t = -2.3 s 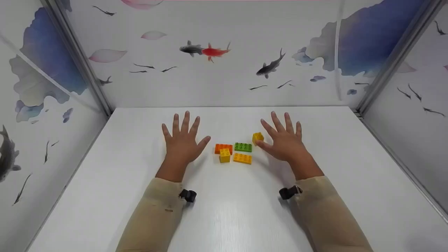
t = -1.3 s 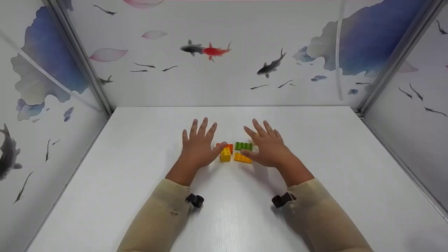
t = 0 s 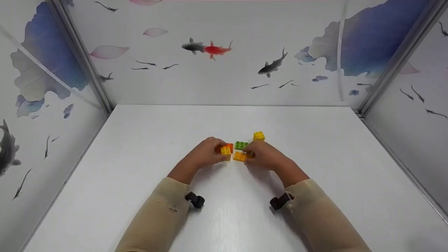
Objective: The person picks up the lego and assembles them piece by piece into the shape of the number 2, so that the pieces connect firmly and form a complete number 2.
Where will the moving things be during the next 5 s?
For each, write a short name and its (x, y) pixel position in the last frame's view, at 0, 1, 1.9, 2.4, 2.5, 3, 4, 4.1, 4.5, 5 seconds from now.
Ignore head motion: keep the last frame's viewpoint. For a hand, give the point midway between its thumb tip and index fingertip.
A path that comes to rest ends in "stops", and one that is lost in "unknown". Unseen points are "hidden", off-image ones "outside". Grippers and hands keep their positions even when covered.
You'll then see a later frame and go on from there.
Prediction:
flat yellow-orange lego plate: (241, 157) (232, 164) stops
orange lego plate: (227, 146) (227, 146) (227, 146) (227, 146) (227, 146) (227, 146) (227, 147) (226, 145) (235, 142) (242, 144)
left hand: (230, 152) (230, 157) (228, 162) stops
right hand: (246, 158) (238, 164) (236, 165) (236, 164) (236, 162) (237, 148) (233, 149) (234, 148) (243, 144) (251, 146)

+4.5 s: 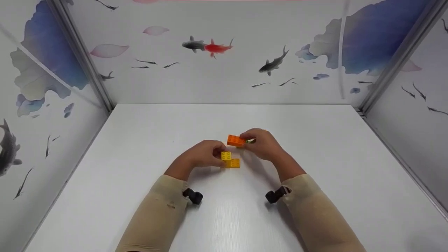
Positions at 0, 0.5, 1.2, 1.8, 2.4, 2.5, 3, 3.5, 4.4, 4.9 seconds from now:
orange lego plate: (237, 141) (243, 143) (236, 146) (231, 150) stops
right hand: (244, 142) (252, 144) (244, 149) (238, 152) (238, 154) (238, 154) (238, 155) (246, 146) (263, 130) (264, 133)

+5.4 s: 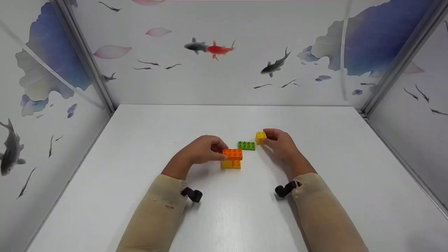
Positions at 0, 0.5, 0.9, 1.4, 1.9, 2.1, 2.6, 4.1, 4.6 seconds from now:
yellow square lego brick: (260, 138) (262, 137) (261, 135) (257, 134) (247, 138) (244, 139) (238, 146) stops
right hand: (265, 137) (267, 136) (265, 133) (261, 133) (250, 136) (248, 138) (242, 145) (243, 146) (251, 137)

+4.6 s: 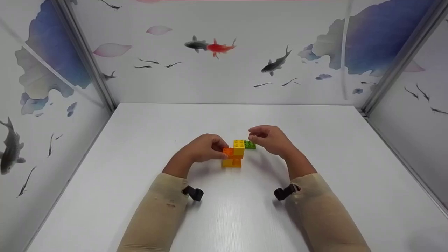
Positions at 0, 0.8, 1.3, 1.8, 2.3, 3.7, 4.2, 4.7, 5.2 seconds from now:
green lego plate: (249, 144) (249, 144) (249, 144) (249, 136) (248, 133) (234, 142) stops
right hand: (251, 136) (253, 143) (254, 145) (254, 139) (254, 135) (241, 144) (241, 145) (242, 144) (245, 151)

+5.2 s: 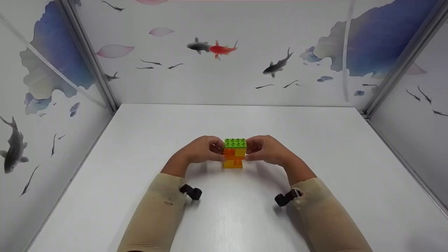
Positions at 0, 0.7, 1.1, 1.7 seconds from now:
yellow square lego brick: (229, 162) (230, 157) (230, 154) (230, 150)
orange lego plate: (232, 154) (235, 149) (235, 145) (234, 142)
yellow square lego brick: (240, 152) (240, 142) (240, 138) (239, 133)
green lego plate: (235, 143) (235, 132) (236, 129) (234, 128)
left hand: (228, 156) (231, 147) (230, 145) (231, 144)
right hand: (246, 152) (247, 146) stops

